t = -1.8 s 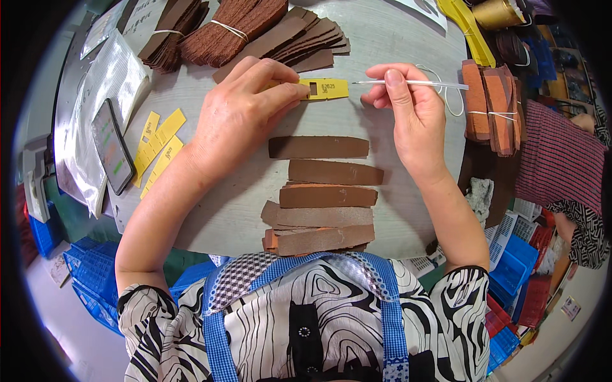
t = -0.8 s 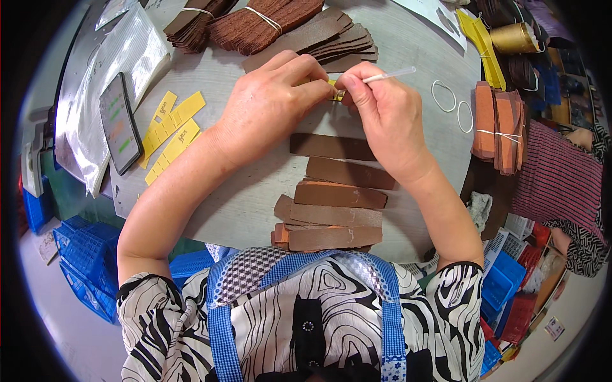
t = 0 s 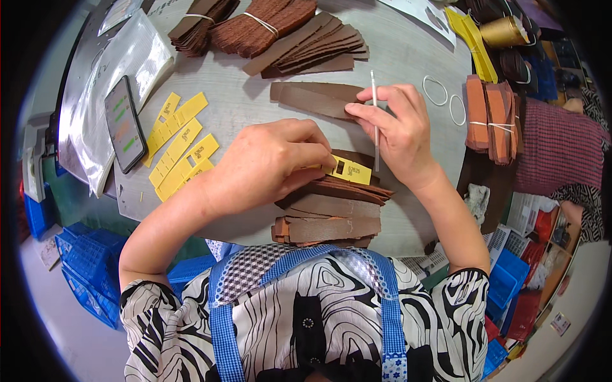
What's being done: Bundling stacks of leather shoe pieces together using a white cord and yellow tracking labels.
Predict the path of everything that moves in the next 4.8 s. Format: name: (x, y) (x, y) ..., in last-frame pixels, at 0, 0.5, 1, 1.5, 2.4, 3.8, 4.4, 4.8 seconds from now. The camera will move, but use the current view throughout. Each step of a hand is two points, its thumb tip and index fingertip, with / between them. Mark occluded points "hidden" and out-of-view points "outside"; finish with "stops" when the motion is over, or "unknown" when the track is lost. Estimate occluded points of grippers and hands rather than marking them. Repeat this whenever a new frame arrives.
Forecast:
white marking pen: (375, 119) (432, 142) (407, 127) (387, 125) (414, 85) (302, 6) (369, 51) (387, 88)
yellow template with window: (339, 167) (343, 121) (343, 120) (343, 121) (333, 93) (325, 143) (344, 164) (347, 183)
fanned stack of brown leather strips: (311, 46) (311, 46) (311, 46) (311, 46) (311, 46) hidden (325, 65) (335, 63)
brown leather strip: (356, 159) (329, 159) (329, 159) (329, 159) (329, 159) hidden hidden hidden
brown leather strip: (320, 100) (342, 122) (346, 122) (340, 127) (330, 136) hidden hidden hidden
brown leather strip: hidden (338, 92) (338, 92) (338, 92) (333, 92) (339, 138) hidden hidden
left hand: (313, 175)/(327, 164) (311, 126)/(332, 117) (318, 127)/(336, 119) (318, 129)/(332, 120) (308, 103)/(324, 91) (300, 150)/(314, 143) (319, 169)/(334, 160) (318, 188)/(333, 178)
right hand: (361, 120)/(353, 109) (429, 128)/(403, 112) (372, 116)/(368, 117) (351, 121)/(359, 127) (379, 78)/(367, 85) (293, 49)/(296, 25) (344, 54)/(334, 39) (365, 91)/(354, 86)

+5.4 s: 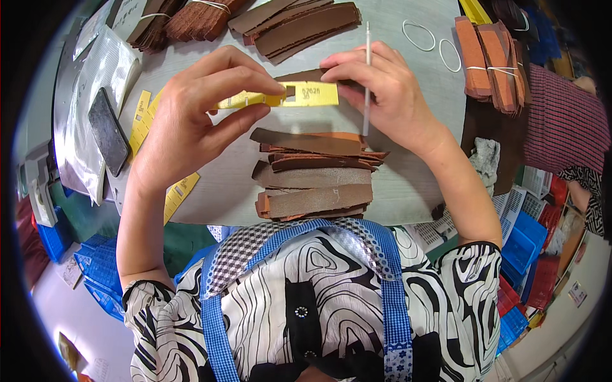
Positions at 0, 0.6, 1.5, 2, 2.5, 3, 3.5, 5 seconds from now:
white marking pen: (367, 84) (420, 75) (369, 64) (345, 74) (423, 77) (411, 71) (365, 73) (390, 65)
yellow template with window: (282, 95) (320, 78) (319, 80) (325, 136) (324, 79) (322, 79) (318, 78) hidden
brown leather strip: (306, 76) (320, 80) (319, 127) (319, 157) (304, 124) stops
brown leather strip: hidden hidden hidden (293, 55) (302, 105) stops
brown leather strip: hidden hidden hidden hidden (325, 80) (321, 79) hidden (313, 75)
left hand: (257, 113)/(276, 94) (296, 94)/(308, 79) (300, 96)/(308, 84) (298, 144)/(312, 132) (295, 92)/(311, 79) (294, 90)/(308, 77) (298, 90)/(304, 81) outside
right hand: (341, 83)/(331, 67) (382, 58)/(371, 52) (325, 74)/(331, 79) (333, 67)/(329, 62) (424, 50)/(395, 37) (372, 62)/(360, 72) (326, 83)/(333, 91) (366, 39)/(348, 37)

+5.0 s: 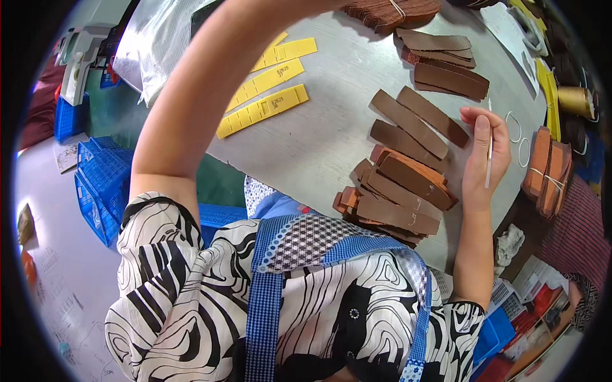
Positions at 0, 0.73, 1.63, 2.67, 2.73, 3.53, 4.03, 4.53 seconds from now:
white marking pen: (490, 145) (448, 154) (471, 115) (460, 104) (460, 104) (501, 158) (503, 143) (478, 137)
yellow template with window: (262, 110) (303, 77) (399, 138) (401, 134) (399, 133) (436, 119) stops
brown leather strip: (433, 117) (410, 125) (422, 126) hidden hidden hidden hidden hidden
brown leather strip: hidden (452, 83) (435, 83) (432, 73) (431, 73) (442, 120) stops
left hand: outside (292, 89)/(300, 77) (385, 143)/(399, 132) (387, 140)/(398, 130) (385, 139)/(397, 129) (416, 121)/(432, 117) (416, 123)/(431, 118) (419, 126)/(429, 119)
right hand: (486, 118)/(473, 107) (425, 143)/(426, 129) (450, 103)/(456, 93) (456, 97)/(456, 92) (456, 96)/(456, 92) (501, 130)/(492, 120) (487, 125)/(473, 125) (454, 119)/(459, 124)

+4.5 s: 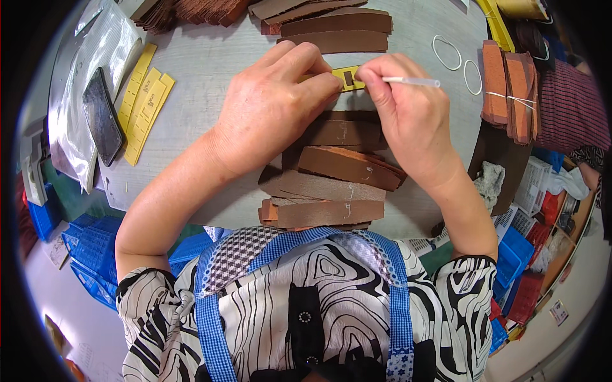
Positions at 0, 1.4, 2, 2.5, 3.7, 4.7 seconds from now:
white marking pen: (400, 80) (439, 69) (421, 66) (404, 66) (406, 75) (441, 73)
yellow template with window: (346, 79) (352, 68) (352, 68) (352, 69) (338, 121) (359, 73)
brown leather strip: (348, 78) (345, 115) (345, 115) (345, 115) hidden hidden
brown leather strip: (338, 41) (352, 67) (355, 67) (354, 67) (357, 113) (357, 113)
brown leather strip: (337, 23) (337, 23) (337, 23) (337, 23) (333, 50) (361, 73)
left hand: (324, 97)/(331, 85) (326, 81)/(339, 68) (327, 81)/(339, 71) (328, 81)/(338, 71) (308, 127)/(326, 116) (333, 91)/(346, 77)
right hand: (359, 73)/(368, 76) (406, 54)/(390, 61) (372, 59)/(371, 70) (360, 63)/(370, 70) (371, 60)/(374, 49) (404, 60)/(392, 65)

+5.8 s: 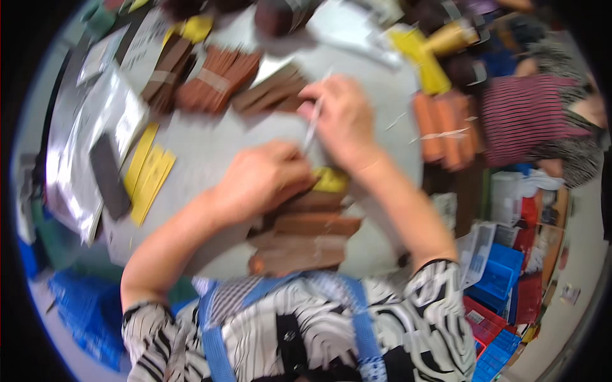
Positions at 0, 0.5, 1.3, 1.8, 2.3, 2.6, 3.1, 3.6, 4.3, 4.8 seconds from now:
white marking pen: (316, 115) (337, 132) (334, 131) (321, 129) (311, 131) (313, 130) (312, 132) (316, 132) (342, 126) (391, 139)
yellow template with window: (328, 179) (315, 179) (301, 159) (247, 115) (244, 115) (243, 113) (231, 110) (237, 107) (233, 83) (308, 141)
brown leather strip: hidden (294, 126) (302, 134) (284, 132) (280, 136) (283, 136) (281, 137) (283, 133) (296, 130) (310, 142)
left hand: (299, 184)/(303, 176) (301, 187)/(305, 180) (290, 168)/(301, 158) (243, 126)/(246, 114) (224, 129)/(227, 119) (221, 128)/(227, 117) (210, 124)/(218, 112) (218, 123)/(225, 112) (213, 107)/(218, 92) (291, 148)/(298, 139)
right hand: (301, 110)/(303, 99) (311, 126)/(313, 120) (317, 119)/(314, 116) (304, 123)/(305, 118) (295, 131)/(297, 123) (296, 130)/(299, 123) (298, 134)/(298, 126) (300, 130)/(300, 122) (320, 112)/(315, 115) (399, 114)/(364, 109)

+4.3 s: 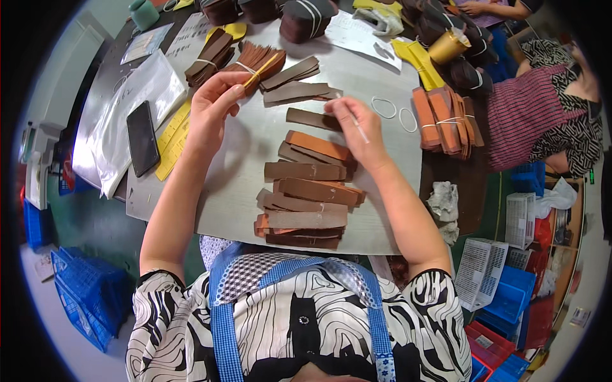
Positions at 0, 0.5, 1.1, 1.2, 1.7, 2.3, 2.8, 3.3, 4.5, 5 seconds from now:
white marking pen: (354, 118) (398, 130) (388, 126) (379, 127) (355, 124) (328, 105) (382, 127) (383, 125) (327, 100) (340, 130)
yellow template with window: (260, 72) (322, 129) (325, 130) (325, 132) (327, 125) (316, 162) (307, 129) (323, 132) (327, 157) (313, 163)
brown leather strip: (313, 119) (324, 129) (324, 129) (325, 131) (326, 139) (327, 148) (314, 149) (314, 149) hidden hidden
brown leather strip: (296, 92) (296, 92) (296, 92) (296, 92) (296, 92) (291, 102) (328, 123) (321, 126) (318, 162) hidden
brown leather strip: hidden (328, 97) (328, 97) (328, 97) (328, 97) (328, 97) (328, 97) (328, 97) (301, 95) (309, 131)
left hand: (242, 89)/(247, 79) (306, 134)/(313, 126) (305, 135)/(314, 127) (306, 137)/(314, 129) (310, 133)/(317, 124) (302, 166)/(305, 161) (289, 139)/(300, 130) (305, 142)/(313, 132) (308, 161)/(316, 153) (290, 168)/(302, 160)
right hand: (334, 104)/(330, 109) (404, 106)/(374, 104) (367, 118)/(360, 121) (356, 120)/(348, 126) (334, 120)/(340, 127) (317, 106)/(318, 95) (356, 111)/(359, 108) (360, 116)/(354, 124) (317, 101)/(319, 88) (322, 125)/(328, 119)

